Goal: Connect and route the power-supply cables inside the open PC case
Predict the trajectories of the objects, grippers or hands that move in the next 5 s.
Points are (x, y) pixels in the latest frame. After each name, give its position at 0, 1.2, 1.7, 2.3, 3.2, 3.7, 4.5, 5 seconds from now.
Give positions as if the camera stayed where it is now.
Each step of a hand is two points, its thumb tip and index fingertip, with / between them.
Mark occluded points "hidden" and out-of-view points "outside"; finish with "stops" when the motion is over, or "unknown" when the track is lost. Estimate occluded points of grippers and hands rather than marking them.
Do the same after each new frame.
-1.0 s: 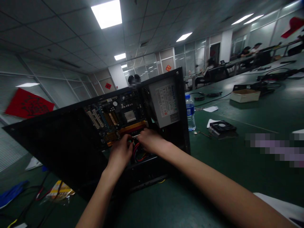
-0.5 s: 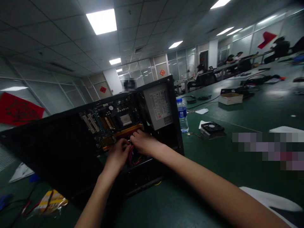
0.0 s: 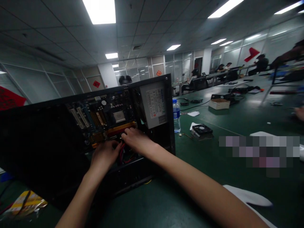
multicolored power-supply cable bundle: (122, 152) (122, 150) (122, 151) (121, 150) (121, 151) (122, 150) (123, 146) (122, 147)

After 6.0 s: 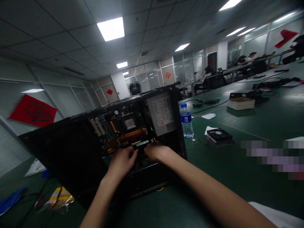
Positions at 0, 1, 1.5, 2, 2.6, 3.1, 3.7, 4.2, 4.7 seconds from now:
multicolored power-supply cable bundle: (141, 158) (130, 170) (122, 173) (124, 175) (125, 150) (129, 155) (134, 156) stops
left hand: (138, 151)/(135, 157) (127, 152)/(122, 166) (107, 154)/(115, 167) unknown
right hand: (147, 161)/(148, 154) (130, 129)/(136, 143) (118, 157)/(115, 152) (118, 161)/(97, 147) (130, 135)/(131, 132) (140, 144)/(137, 144) (143, 146)/(141, 145) stops

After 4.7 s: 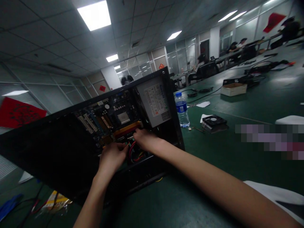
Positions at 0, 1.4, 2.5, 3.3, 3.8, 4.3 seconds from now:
left hand: (128, 146)/(129, 149) (127, 145)/(130, 147) (129, 145)/(127, 145) (130, 151)/(133, 148) (130, 151)/(133, 150) (130, 152)/(133, 153)
right hand: (140, 140)/(137, 139) (133, 137)/(131, 138) (130, 138)/(131, 137) (132, 149)/(129, 150) stops

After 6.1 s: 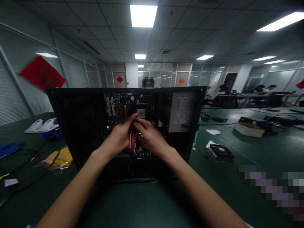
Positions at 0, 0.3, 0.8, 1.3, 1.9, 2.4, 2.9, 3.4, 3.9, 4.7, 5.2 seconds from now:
left hand: (135, 132)/(139, 115) (135, 135)/(144, 123) (130, 129)/(133, 127) (135, 136)/(133, 144) (136, 139)/(133, 145) (134, 137)/(132, 141) stops
right hand: (139, 134)/(131, 127) (141, 132)/(135, 129) (144, 133)/(142, 133) (147, 136)/(145, 136) (148, 137)/(146, 138) (146, 137)/(143, 137) (146, 138)/(143, 137) (146, 138)/(143, 137) (145, 138)/(142, 137) stops

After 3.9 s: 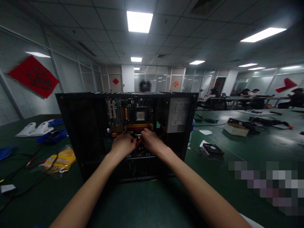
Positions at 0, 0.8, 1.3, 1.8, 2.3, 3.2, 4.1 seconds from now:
right hand: (145, 139)/(142, 138) (145, 139)/(142, 139) (143, 138)/(141, 138) (141, 138)/(140, 137) (140, 138)/(139, 136) (136, 123)/(135, 117) (141, 132)/(138, 134)

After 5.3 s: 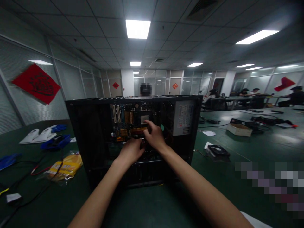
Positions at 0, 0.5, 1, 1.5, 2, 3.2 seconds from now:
multicolored power-supply cable bundle: (144, 144) (147, 147) (146, 145) (147, 146) (146, 146) (143, 153)
right hand: (146, 129)/(142, 122) (145, 130)/(140, 127) (146, 130)/(142, 121) (145, 129)/(142, 120) (144, 130)/(139, 125) (146, 162)/(147, 158)

